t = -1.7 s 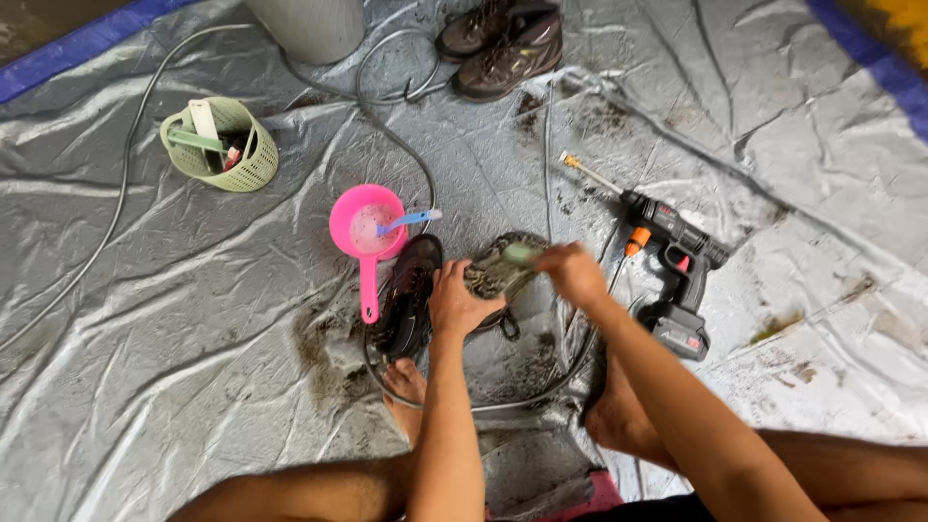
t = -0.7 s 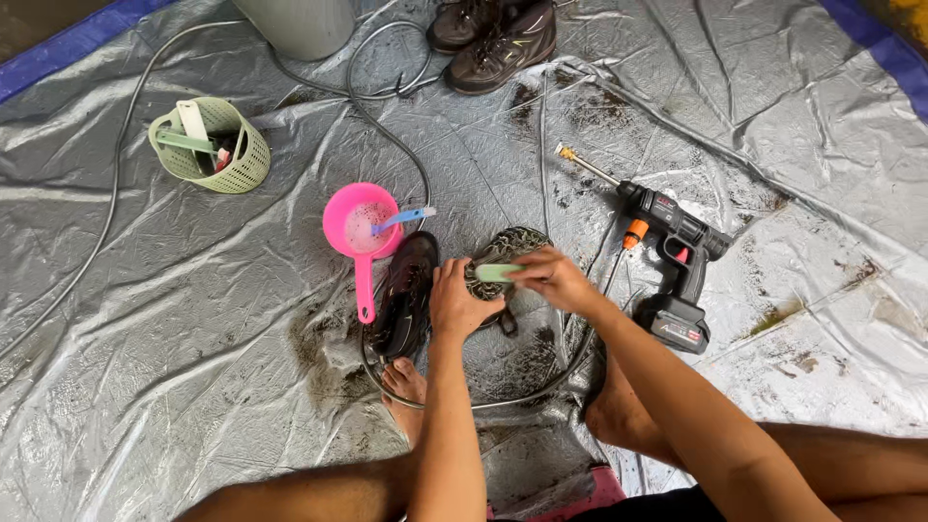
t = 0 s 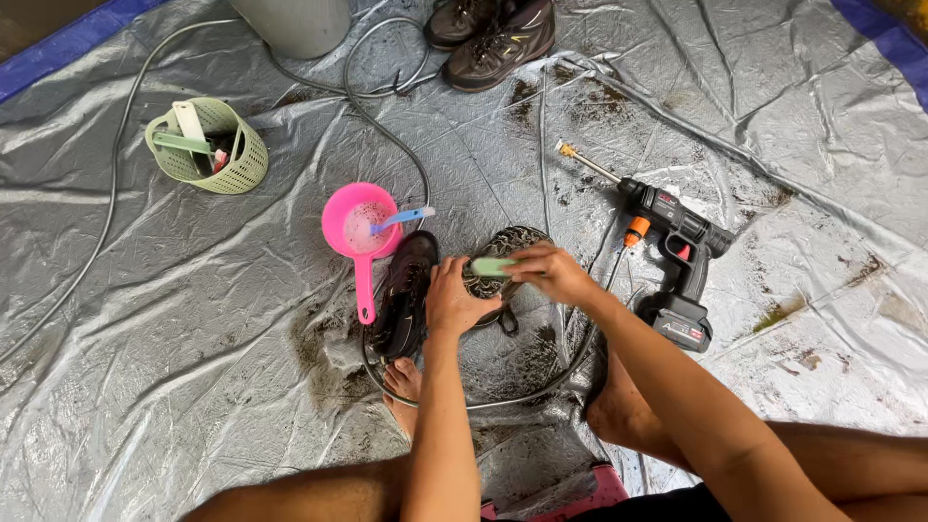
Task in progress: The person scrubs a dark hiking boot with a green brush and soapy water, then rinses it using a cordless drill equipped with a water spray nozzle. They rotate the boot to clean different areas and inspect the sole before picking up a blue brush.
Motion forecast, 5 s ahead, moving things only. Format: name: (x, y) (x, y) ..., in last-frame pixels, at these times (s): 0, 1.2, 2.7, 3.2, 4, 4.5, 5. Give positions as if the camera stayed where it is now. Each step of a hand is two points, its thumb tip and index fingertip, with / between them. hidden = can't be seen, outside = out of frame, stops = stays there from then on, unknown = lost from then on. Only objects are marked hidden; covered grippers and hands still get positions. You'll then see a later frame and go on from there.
dark hiking boot: (506, 264) (504, 215) (514, 225) (516, 222) (509, 242) (507, 245) (517, 253)
green scrub brush: (499, 267) (496, 251) (570, 159) (580, 158) (491, 236) (485, 238) (494, 221)
left hand: (500, 299)/(467, 262) (507, 279)/(466, 247) (520, 235)/(469, 204) (518, 236)/(472, 194) (516, 250)/(469, 196) (505, 245)/(465, 199) (512, 247)/(475, 199)
right hand: (515, 276)/(502, 271) (509, 257)/(496, 255) (535, 190)/(570, 153) (540, 195)/(576, 154) (490, 236)/(503, 212) (480, 230)/(476, 202) (486, 217)/(483, 167)

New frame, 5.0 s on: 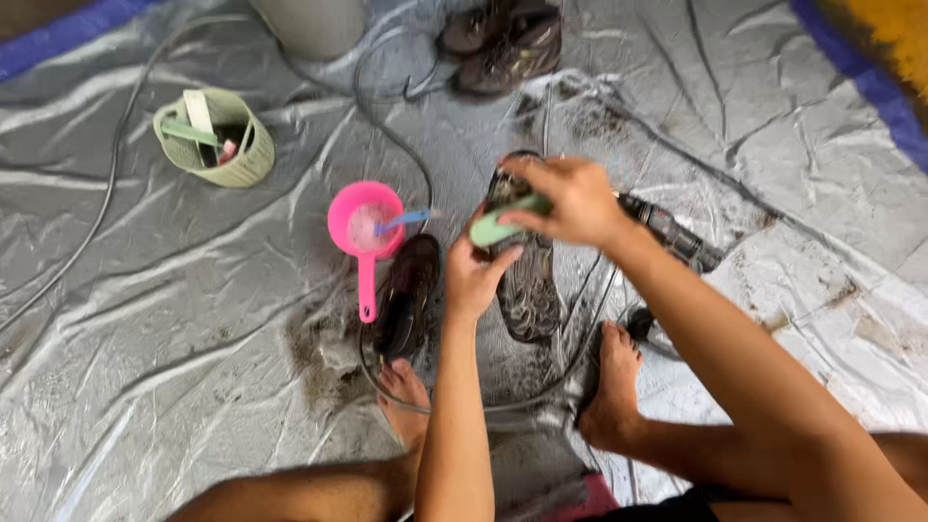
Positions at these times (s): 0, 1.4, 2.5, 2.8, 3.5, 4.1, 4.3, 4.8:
dark hiking boot: (525, 254) (547, 250) (529, 252) (521, 251) (497, 249) (469, 252) (466, 249) (462, 248)
green scrub brush: (508, 220) (530, 204) (561, 191) (523, 207) (550, 244) (576, 253) (565, 249) (564, 245)
left hand: (521, 248)/(486, 201) (529, 254)/(496, 212) (510, 249)/(478, 207) (503, 229)/(466, 207) (463, 219)/(455, 223) (427, 234)/(411, 248) (423, 231)/(407, 250) (431, 234)/(412, 241)
right hand: (500, 216)/(499, 168) (529, 187)/(555, 182) (564, 182)/(597, 174) (533, 202)/(531, 232) (541, 239)/(569, 223) (576, 243)/(601, 246) (564, 240)/(581, 251) (571, 242)/(592, 247)

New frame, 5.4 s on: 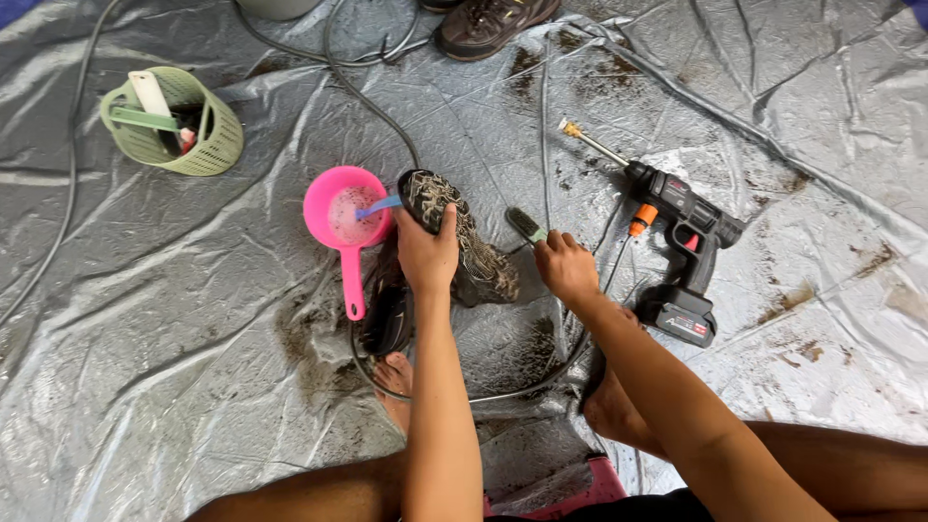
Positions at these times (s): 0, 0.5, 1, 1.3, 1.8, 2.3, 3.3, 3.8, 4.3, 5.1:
dark hiking boot: (461, 241) (526, 251) (580, 256) (608, 245) (608, 245) (564, 270) (443, 234) (452, 241) (458, 238) (450, 200)
green scrub brush: (529, 229) (556, 257) stops
cordless water spray gun: (684, 215) (684, 215) (684, 215) (684, 215) (677, 206) (605, 199) (560, 278) (606, 276) (633, 286) (575, 251)
left hand: (448, 204)/(397, 199) (534, 255)/(480, 231) (589, 287)/(566, 242) (628, 298)/(601, 254) (600, 266)/(600, 247) (532, 287)/(532, 256) (445, 229)/(440, 218) (466, 219)/(451, 208) (455, 212)/(454, 208) (443, 173)/(442, 171)
right hand: (537, 251)/(542, 254) (586, 266)/(593, 265) (619, 272)/(626, 266) (672, 270)/(672, 263) (678, 258)/(714, 239) (593, 246)/(621, 229) (559, 322)/(570, 333) (628, 335)/(647, 334) (671, 336)/(684, 330) (611, 301)/(632, 284)

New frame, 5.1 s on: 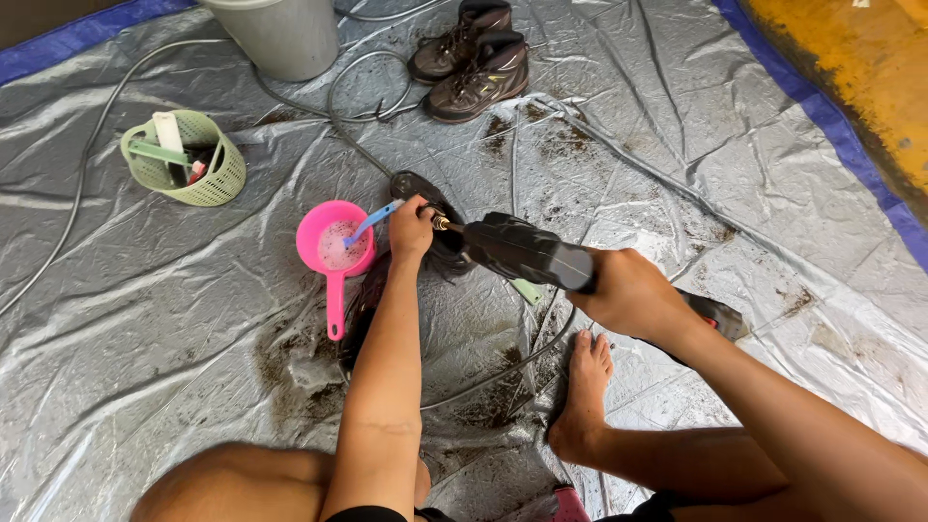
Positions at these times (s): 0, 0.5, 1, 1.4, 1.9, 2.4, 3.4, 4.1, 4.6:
dark hiking boot: (436, 225) (420, 206) (424, 217) (426, 209) (425, 219) (423, 219) (423, 221) (418, 224) (428, 221)
cordless water spray gun: (536, 257) (499, 240) (508, 258) (505, 271) (510, 274) (514, 277) (540, 286) (543, 282) (528, 290)
left hand: (431, 208)/(431, 207) (419, 194)/(423, 193) (419, 205)/(423, 206) (425, 208)/(421, 207) (424, 205)/(425, 204) (422, 206)/(423, 204) (415, 214)/(430, 207) (413, 219)/(432, 205) (425, 219)/(449, 207)
right hand: (567, 303)/(585, 291) (534, 287)/(539, 265) (555, 299)/(546, 265) (550, 303)/(536, 280) (557, 307)/(542, 283) (569, 310)/(550, 284) (614, 313)/(573, 277) (615, 307)/(588, 279) (591, 310)/(568, 282)

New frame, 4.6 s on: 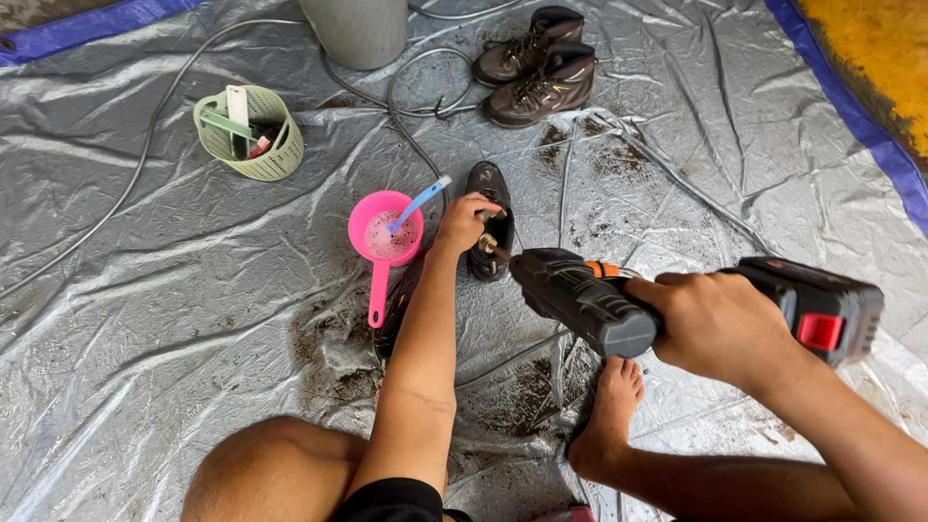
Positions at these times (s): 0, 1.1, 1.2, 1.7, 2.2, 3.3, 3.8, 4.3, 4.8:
dark hiking boot: (489, 220) (488, 224) (487, 224) (489, 222) (489, 220) (495, 153) (499, 100) (504, 71) (527, 75)
cordless water spray gun: (594, 303) (601, 302) (601, 301) (605, 292) (609, 283) (564, 261) (589, 262) (605, 244) (608, 238)
left hand: (477, 218)/(502, 209) (488, 228)/(504, 208) (489, 245)/(503, 209) (492, 259)/(499, 206) (488, 228)/(487, 203) (488, 184)/(485, 201) (491, 147)/(475, 126) (504, 129)/(487, 109) (508, 137)/(484, 89)
right hand: (656, 332)/(634, 300) (663, 333)/(649, 304) (663, 331)/(648, 304) (670, 329)/(646, 301) (680, 323)/(660, 307) (598, 311)/(598, 278) (614, 320)/(622, 296) (598, 305)/(608, 300) (604, 292)/(615, 284)

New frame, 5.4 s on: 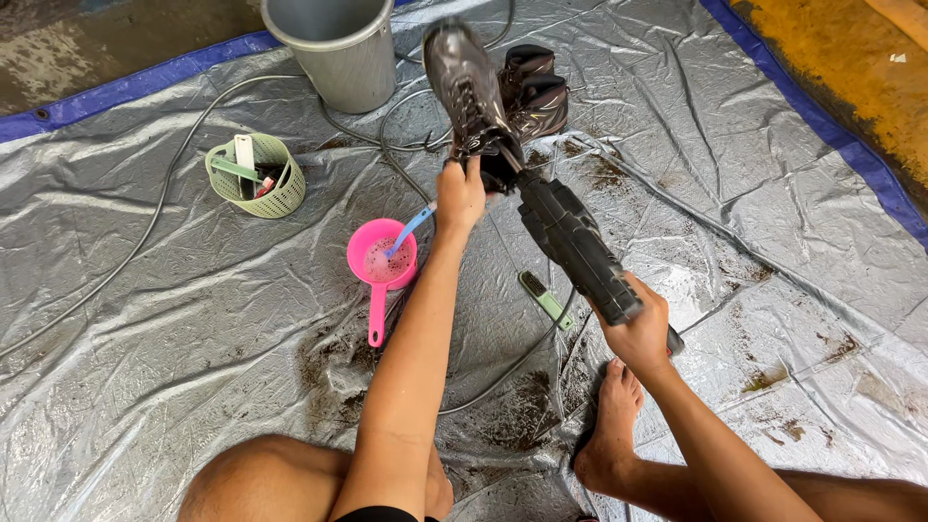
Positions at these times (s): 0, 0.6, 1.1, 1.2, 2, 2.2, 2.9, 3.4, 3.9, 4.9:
dark hiking boot: (470, 101) (511, 148) (484, 195) (486, 195) (465, 213) (463, 217) (463, 210) (457, 180) (439, 162) (446, 150)
cordless water spray gun: (579, 249) (586, 269) (554, 286) (555, 284) (548, 297) (547, 298) (548, 299) (560, 284) (576, 280) (569, 279)
left hand: (476, 156)/(474, 152) (507, 186)/(515, 212) (479, 199)/(470, 221) (481, 195)/(476, 221) (462, 208)/(455, 228) (459, 208)/(453, 229) (459, 209)/(455, 230) (452, 203)/(443, 203) (441, 213)/(433, 204) (446, 200)/(427, 186)
right hand: (583, 298)/(602, 294) (630, 314)/(620, 280) (590, 324)/(587, 296) (593, 324)/(589, 294) (581, 334)/(583, 309) (585, 331)/(586, 312) (580, 333)/(583, 314) (597, 327)/(599, 304) (591, 326)/(610, 335) (570, 323)/(583, 320)

